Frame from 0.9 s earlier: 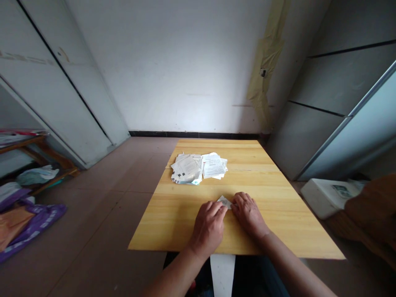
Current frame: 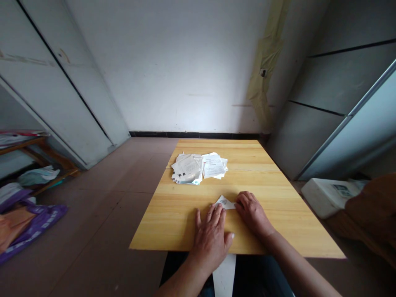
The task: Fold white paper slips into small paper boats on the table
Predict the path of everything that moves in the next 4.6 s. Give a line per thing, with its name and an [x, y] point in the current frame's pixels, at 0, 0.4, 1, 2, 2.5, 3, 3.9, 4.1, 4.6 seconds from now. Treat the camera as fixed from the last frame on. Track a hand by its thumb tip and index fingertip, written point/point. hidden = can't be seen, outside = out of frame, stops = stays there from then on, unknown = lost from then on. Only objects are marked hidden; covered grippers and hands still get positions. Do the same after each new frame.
folded white paper slip: [224, 204] [222, 202] [221, 204] [224, 203] [222, 200] [223, 204] [224, 199] [222, 194] [219, 188]
left hand: [228, 232]/[227, 210] [229, 232]/[227, 209] [224, 239]/[218, 214] unknown
right hand: [239, 202]/[237, 205] [230, 212]/[225, 213] [229, 214]/[224, 212] [241, 214]/[234, 209] [225, 215]/[217, 211] [237, 214]/[232, 207] [228, 201]/[226, 194] [226, 195]/[230, 188] [218, 192]/[221, 188]

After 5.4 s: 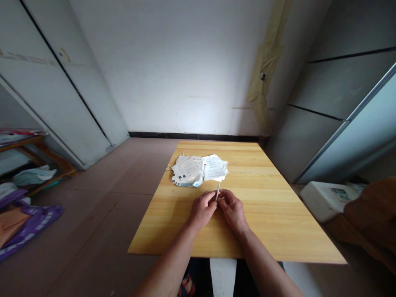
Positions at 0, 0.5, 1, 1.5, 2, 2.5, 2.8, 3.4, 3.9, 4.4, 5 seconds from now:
folded white paper slip: [218, 192] [217, 192] [219, 192] [219, 192] [217, 195] [215, 196] [215, 197] [214, 199] [215, 203] stops
left hand: [215, 202]/[221, 192] [213, 201]/[222, 194] [214, 202]/[224, 196] [213, 201]/[224, 195] [211, 201]/[221, 192] [209, 198]/[214, 188] [210, 197]/[215, 189] [206, 198]/[214, 188] [206, 202]/[216, 196] [209, 201]/[214, 193] [209, 198]/[212, 196]
right hand: [219, 199]/[217, 192] [219, 199]/[217, 192] [218, 199]/[218, 193] [218, 199]/[217, 192] [221, 199]/[217, 190] [219, 198]/[215, 197] stops

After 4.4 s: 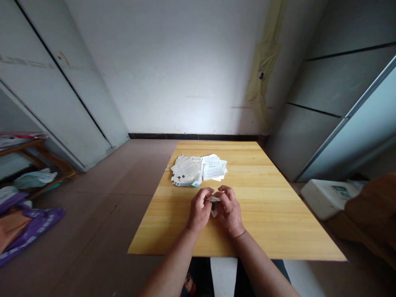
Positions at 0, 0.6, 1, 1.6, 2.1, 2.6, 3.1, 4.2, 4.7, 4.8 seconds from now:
folded white paper slip: [214, 203] [214, 201] [215, 200] [216, 201] [215, 204] [215, 204] [222, 197] [222, 197] [218, 201] [218, 201]
left hand: [208, 200]/[213, 193] [208, 198]/[211, 196] [209, 200]/[214, 192] [211, 200]/[213, 199] [211, 198]/[216, 199] [210, 199]/[216, 195] [215, 204]/[217, 190] [218, 202]/[216, 194] [216, 205]/[216, 189] [217, 210]/[217, 187]
right hand: [221, 201]/[213, 196] [219, 199]/[214, 199] [223, 198]/[216, 196] [223, 197]/[217, 196] [223, 200]/[218, 189] [220, 198]/[215, 198] [223, 193]/[224, 194] [221, 197]/[225, 186] [220, 202]/[220, 201] [221, 202]/[220, 201]

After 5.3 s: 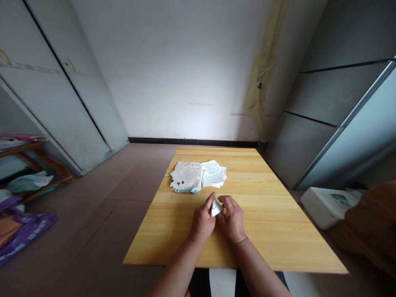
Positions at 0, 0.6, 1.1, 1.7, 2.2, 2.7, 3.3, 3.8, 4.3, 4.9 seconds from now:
left hand: [212, 210]/[215, 193] [211, 214]/[217, 193] [212, 210]/[219, 198] [207, 209]/[215, 201] [207, 208]/[216, 205] [208, 210]/[216, 207] [210, 210]/[215, 209] [212, 211]/[214, 210] [205, 213]/[211, 212] [204, 209]/[207, 211]
right hand: [219, 206]/[217, 202] [222, 204]/[219, 205] [220, 205]/[218, 202] [224, 205]/[220, 208] [223, 208]/[217, 210] [223, 210]/[218, 212] [222, 214]/[217, 213] [221, 216]/[216, 216] stops

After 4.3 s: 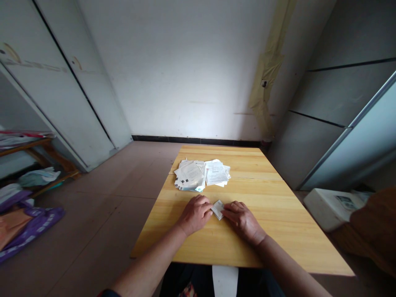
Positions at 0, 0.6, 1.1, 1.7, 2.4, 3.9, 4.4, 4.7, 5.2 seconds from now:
left hand: [209, 211]/[214, 210] [208, 207]/[211, 209] [208, 209]/[213, 211] [208, 210]/[210, 207] [209, 205]/[212, 205] [207, 203]/[209, 206] [208, 212]/[217, 209] stops

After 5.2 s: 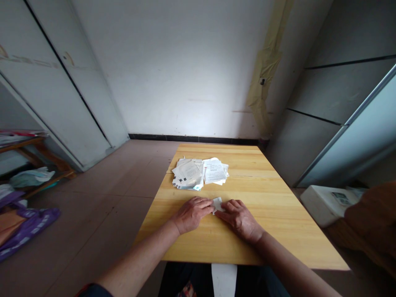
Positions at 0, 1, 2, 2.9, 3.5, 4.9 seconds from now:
right hand: [221, 217]/[216, 215] [221, 217]/[215, 215] [218, 207]/[214, 199] [224, 204]/[220, 196] [224, 203]/[220, 195] [224, 216]/[219, 208]

